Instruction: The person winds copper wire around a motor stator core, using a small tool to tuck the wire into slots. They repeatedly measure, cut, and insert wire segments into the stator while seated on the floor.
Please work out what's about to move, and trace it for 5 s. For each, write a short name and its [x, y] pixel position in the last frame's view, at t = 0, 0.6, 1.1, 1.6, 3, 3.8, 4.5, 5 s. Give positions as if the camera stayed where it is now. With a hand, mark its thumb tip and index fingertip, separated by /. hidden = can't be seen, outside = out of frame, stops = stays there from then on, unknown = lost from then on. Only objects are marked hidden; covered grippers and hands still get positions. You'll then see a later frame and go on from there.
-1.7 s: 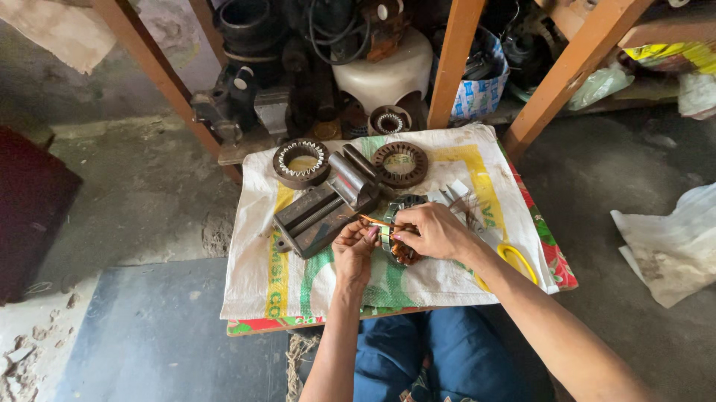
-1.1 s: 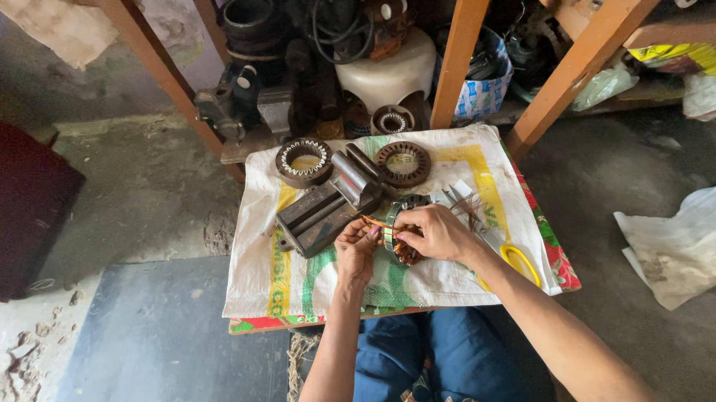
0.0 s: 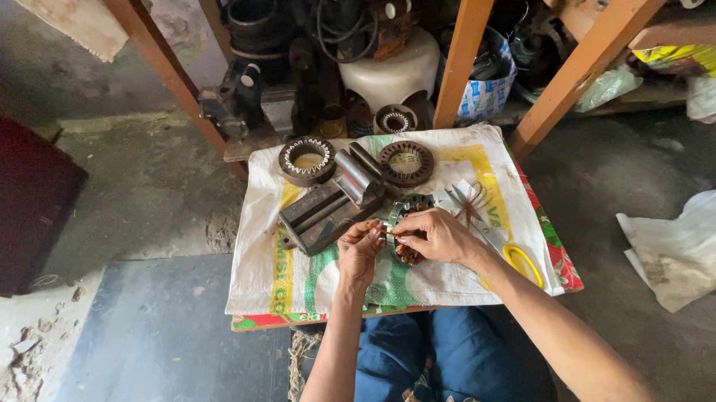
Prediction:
bundle of copper wire strands: [394, 233] [392, 227] [394, 212] [399, 213] [395, 219] [484, 208] [486, 207] [477, 203]
left hand: [376, 230]/[375, 224] [380, 226]/[379, 223] [385, 219]/[385, 212] [384, 222]/[386, 211] [385, 223]/[385, 216] [384, 222]/[386, 217] [382, 222]/[383, 214] [379, 215]/[385, 215]
right hand: [402, 241]/[394, 231] [403, 235]/[403, 234] [409, 228]/[410, 226] [415, 230]/[415, 225] [404, 218]/[405, 216] [402, 221]/[410, 219] [408, 218]/[401, 211] [404, 217]/[403, 215]

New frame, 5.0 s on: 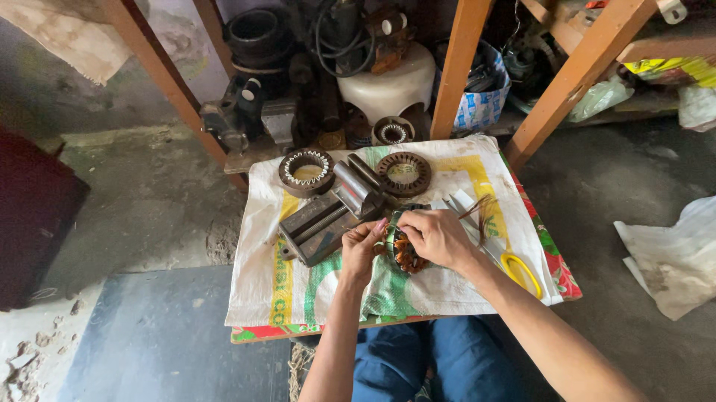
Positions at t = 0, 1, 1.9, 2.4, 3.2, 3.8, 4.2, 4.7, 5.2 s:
bundle of copper wire strands: [474, 212] [475, 211] [479, 222] stops
left hand: [379, 224]/[385, 225] [379, 223]/[382, 228] [382, 226]/[386, 228] [382, 226]/[383, 230] [385, 226]/[388, 227] [384, 224]/[387, 225] [378, 226]/[382, 220] [372, 232]/[375, 228] [408, 254]/[375, 227]
right hand: [403, 227]/[402, 224] [397, 227]/[402, 223] [408, 233]/[409, 230] [393, 248]/[402, 236] [412, 239]/[405, 233] [418, 243]/[404, 237] [419, 245]/[402, 240] [419, 248]/[401, 243] [423, 246]/[407, 240]

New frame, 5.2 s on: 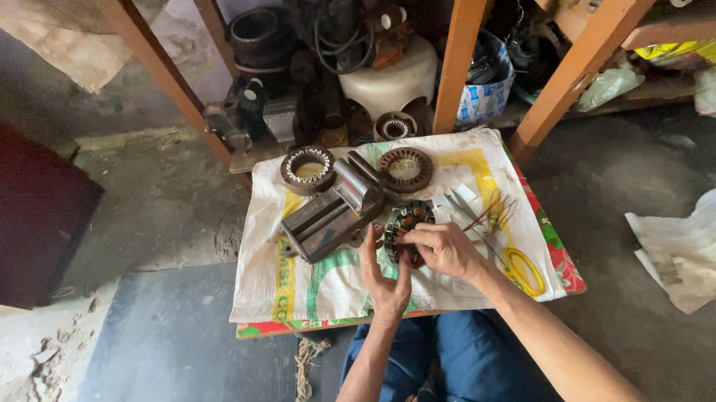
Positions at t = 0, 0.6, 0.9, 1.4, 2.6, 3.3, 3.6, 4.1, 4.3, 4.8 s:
bundle of copper wire strands: [479, 220] [478, 217] [481, 215] [483, 218] [446, 222] [473, 237] [499, 235] [523, 233] [518, 236] [492, 254]
left hand: [403, 252]/[368, 225] [403, 246]/[365, 217] [405, 247]/[371, 220] [405, 244]/[366, 223] [401, 234]/[396, 216] [400, 238]/[401, 222] [400, 238]/[401, 226] [399, 240]/[402, 231] stops
right hand: [418, 243]/[403, 238] [416, 240]/[404, 237] [414, 237]/[407, 233] [413, 236]/[415, 231] [450, 222]/[450, 218] [507, 237]/[503, 233] [547, 235]/[549, 227] [639, 223]/[618, 227] [620, 220]/[600, 223] [494, 222]/[486, 212]

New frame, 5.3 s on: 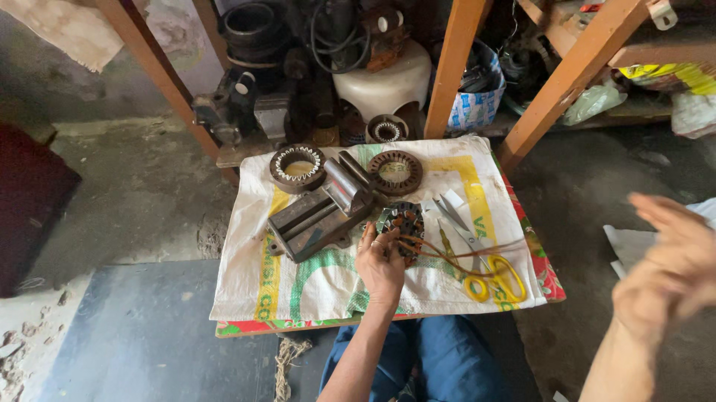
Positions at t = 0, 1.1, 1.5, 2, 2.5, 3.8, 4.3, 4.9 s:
bundle of copper wire strands: [475, 256] [487, 212] [467, 204] [449, 173] [442, 170] [401, 163] [395, 159] [395, 168]
left hand: [391, 242]/[394, 230] [388, 245]/[388, 233] [386, 241]/[385, 231] [387, 239]/[342, 214] [384, 248]/[355, 208] [368, 235]/[364, 232] stops
right hand: [661, 287]/[640, 238] [402, 241]/[392, 232] [397, 232]/[390, 234] [386, 234]/[386, 232] [382, 239]/[376, 233] [386, 236]/[387, 229] [385, 239]/[381, 235] [389, 245]/[381, 237]

